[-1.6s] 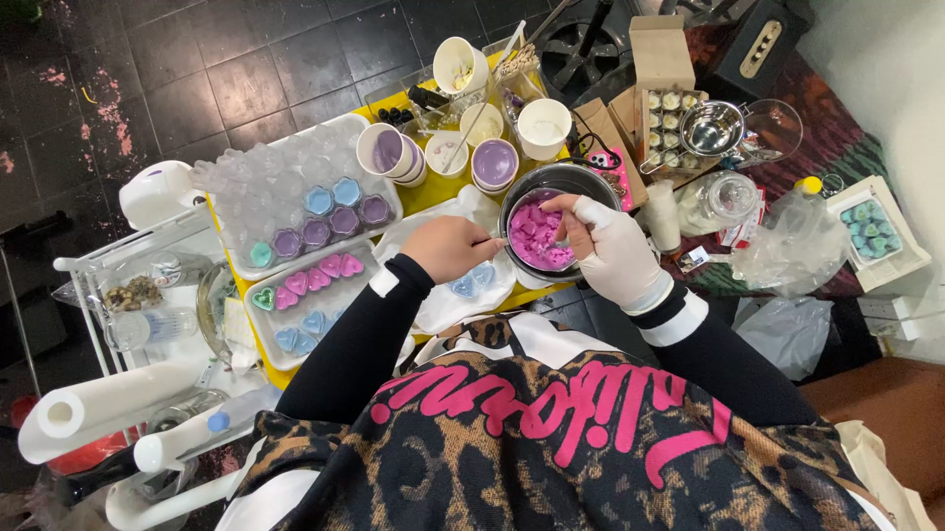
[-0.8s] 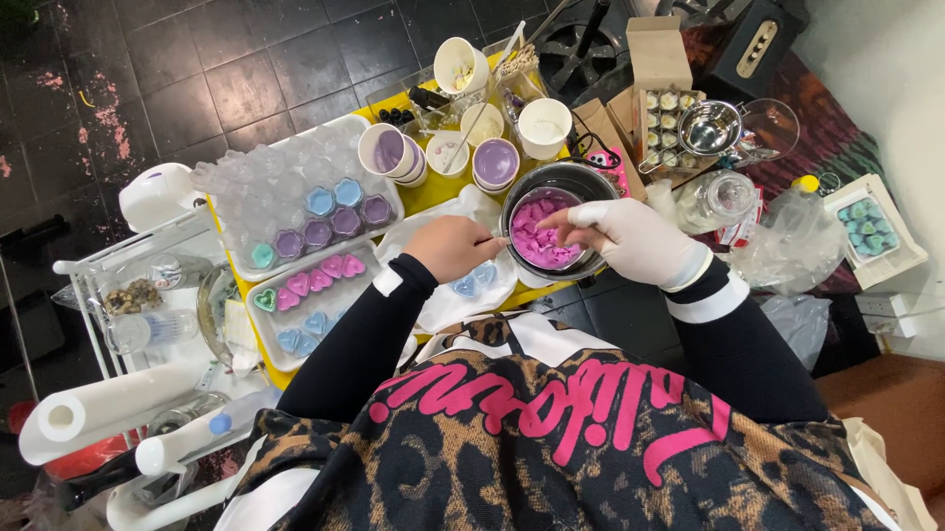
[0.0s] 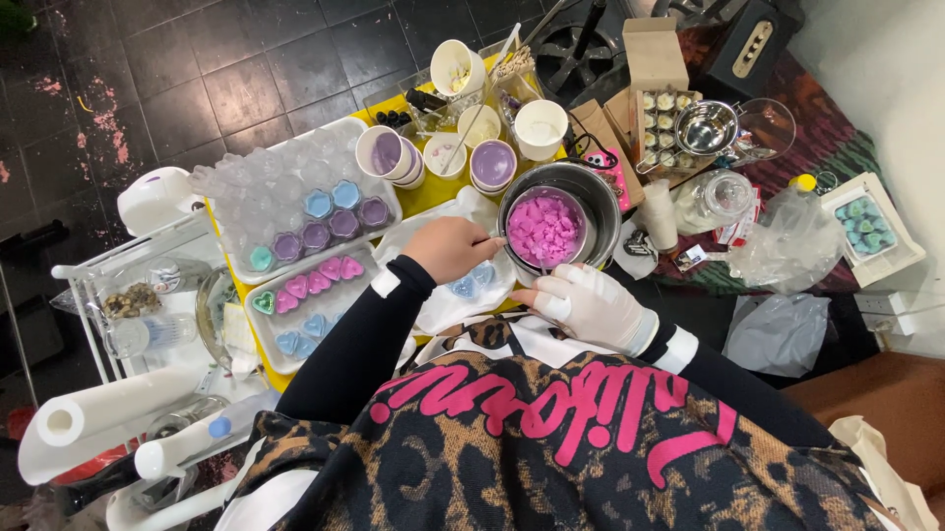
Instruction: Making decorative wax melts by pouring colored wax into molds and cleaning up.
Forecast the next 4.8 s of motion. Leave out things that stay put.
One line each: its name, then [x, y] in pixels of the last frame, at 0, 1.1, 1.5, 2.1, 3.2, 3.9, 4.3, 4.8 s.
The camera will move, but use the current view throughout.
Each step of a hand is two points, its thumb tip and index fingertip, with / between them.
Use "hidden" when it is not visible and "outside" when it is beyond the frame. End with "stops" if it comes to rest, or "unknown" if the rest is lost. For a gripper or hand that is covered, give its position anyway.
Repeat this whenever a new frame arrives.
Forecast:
metal stirring spoon: [542, 274] [573, 236] [585, 215] [570, 239] [567, 220] [537, 246] [542, 246] [559, 240]
right hand: [539, 319]/[518, 294] [576, 228]/[584, 228] [629, 171]/[615, 199] [562, 249]/[572, 236] [572, 224]/[574, 223] [553, 266]/[552, 261] [552, 263]/[555, 258] [558, 259]/[562, 252]

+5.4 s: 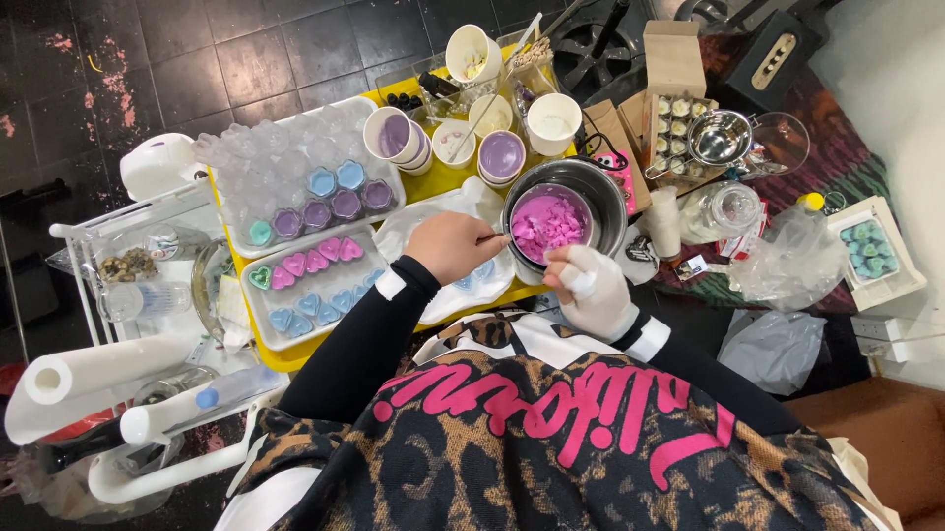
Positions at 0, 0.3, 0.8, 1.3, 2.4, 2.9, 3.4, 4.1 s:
metal stirring spoon: [542, 254] [567, 238] [575, 235] [567, 242] [589, 232] [587, 258] [564, 257] [546, 254]
right hand: [548, 279]/[551, 272] [572, 255]/[572, 246] [578, 249]/[581, 248] [577, 253]/[576, 257] [620, 236]/[611, 243] [601, 240]/[595, 255] [582, 244]/[572, 246] [550, 252]/[545, 244]

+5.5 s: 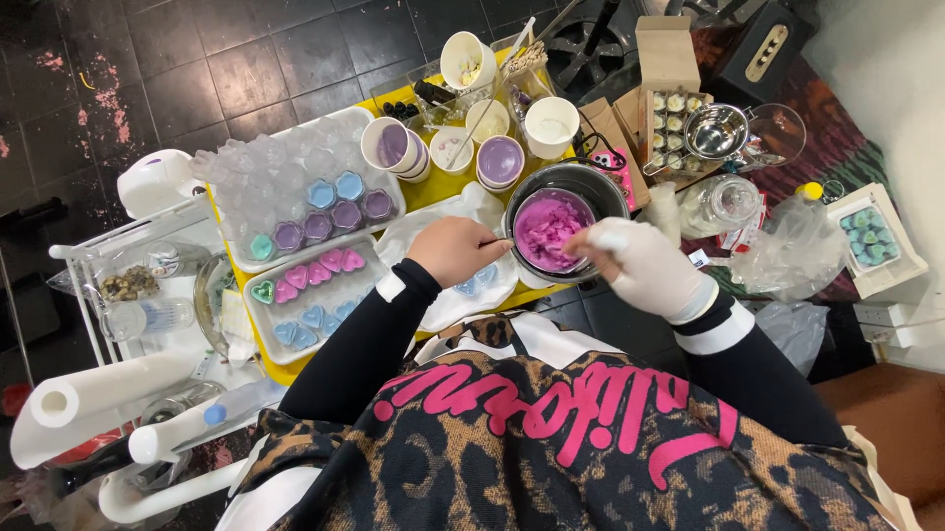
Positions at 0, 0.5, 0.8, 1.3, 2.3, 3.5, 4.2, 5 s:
metal stirring spoon: [570, 249] [558, 238] [532, 249] hidden hidden [532, 239] [515, 254] [527, 250]
right hand: [587, 252]/[570, 247] [568, 217]/[554, 220] [540, 240]/[527, 235] [530, 253]/[514, 242] [545, 315]/[527, 299] [553, 216]/[546, 232] [525, 291]/[508, 273] [565, 258]/[518, 250]

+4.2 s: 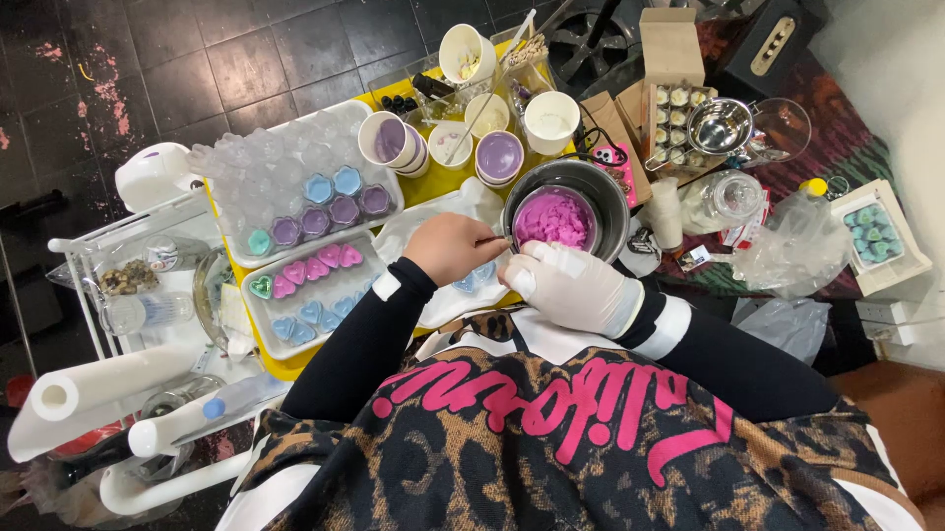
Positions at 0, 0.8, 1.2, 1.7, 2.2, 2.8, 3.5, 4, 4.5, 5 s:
metal stirring spoon: [514, 251] [526, 247] [533, 245] [536, 232] [531, 241] [559, 195] [554, 226] [592, 229] [580, 231] [540, 243]
right hand: [524, 288]/[507, 271] [564, 255]/[517, 247] [558, 243]/[533, 242] [551, 244]/[545, 228] [544, 248]/[540, 244] [560, 157]/[554, 186] [573, 231]/[563, 235] [606, 214]/[593, 215] [598, 224]/[591, 201] [547, 226]/[543, 226]

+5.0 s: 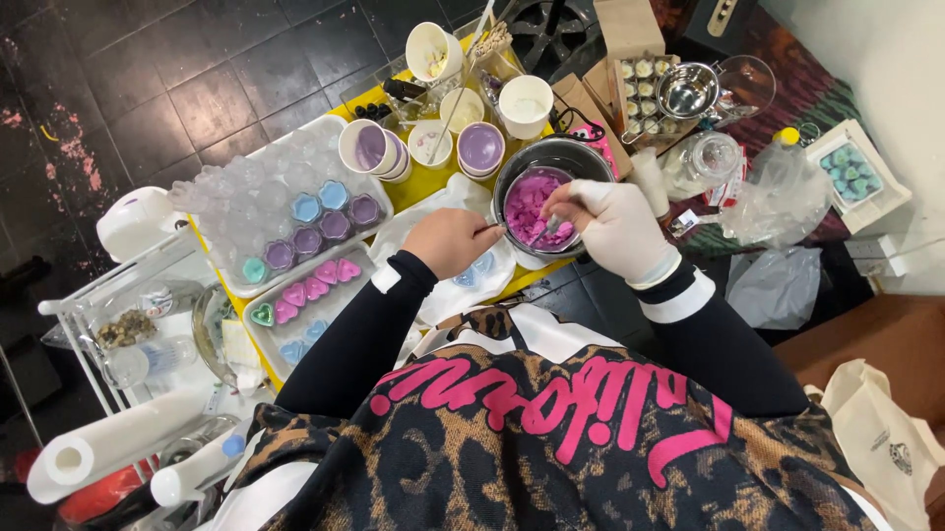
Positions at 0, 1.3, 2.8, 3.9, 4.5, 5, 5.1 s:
small metal melting pot with pink wax: [543, 211] [533, 218] [520, 229] [516, 230] [531, 224] stops
metal stirring spoon: [551, 226] [544, 216] hidden [533, 226] [572, 196] [563, 246] [557, 218]
left hand: [502, 231]/[480, 246] [488, 238]/[470, 250] [477, 256]/[461, 276] [472, 255]/[457, 270] [487, 247]/[471, 264] [495, 244]/[479, 266] [495, 244]/[482, 266]
right hand: [556, 208]/[551, 209] [553, 186]/[544, 185] [533, 271]/[493, 271] [534, 203]/[523, 198] [585, 189]/[586, 190] [572, 262]/[569, 250] [563, 243]/[567, 228]

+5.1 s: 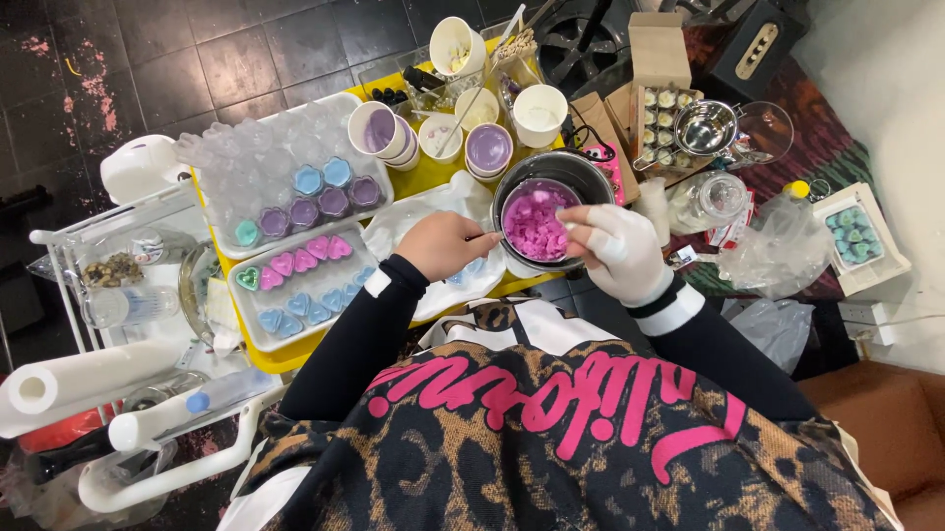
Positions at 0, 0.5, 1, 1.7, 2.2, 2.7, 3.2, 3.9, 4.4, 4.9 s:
metal stirring spoon: [563, 218] [559, 208] [570, 237] [580, 212] [554, 241] [531, 248] [564, 211] [558, 223] [568, 232] [554, 240]
right hand: [564, 244]/[571, 229] [575, 210]/[575, 219] [592, 252]/[586, 246] [593, 218]/[594, 222] [568, 251]/[567, 247] [538, 262]/[539, 256] [578, 217]/[571, 217] [558, 234]/[564, 235] [581, 241]/[582, 239] [570, 260]/[565, 252]

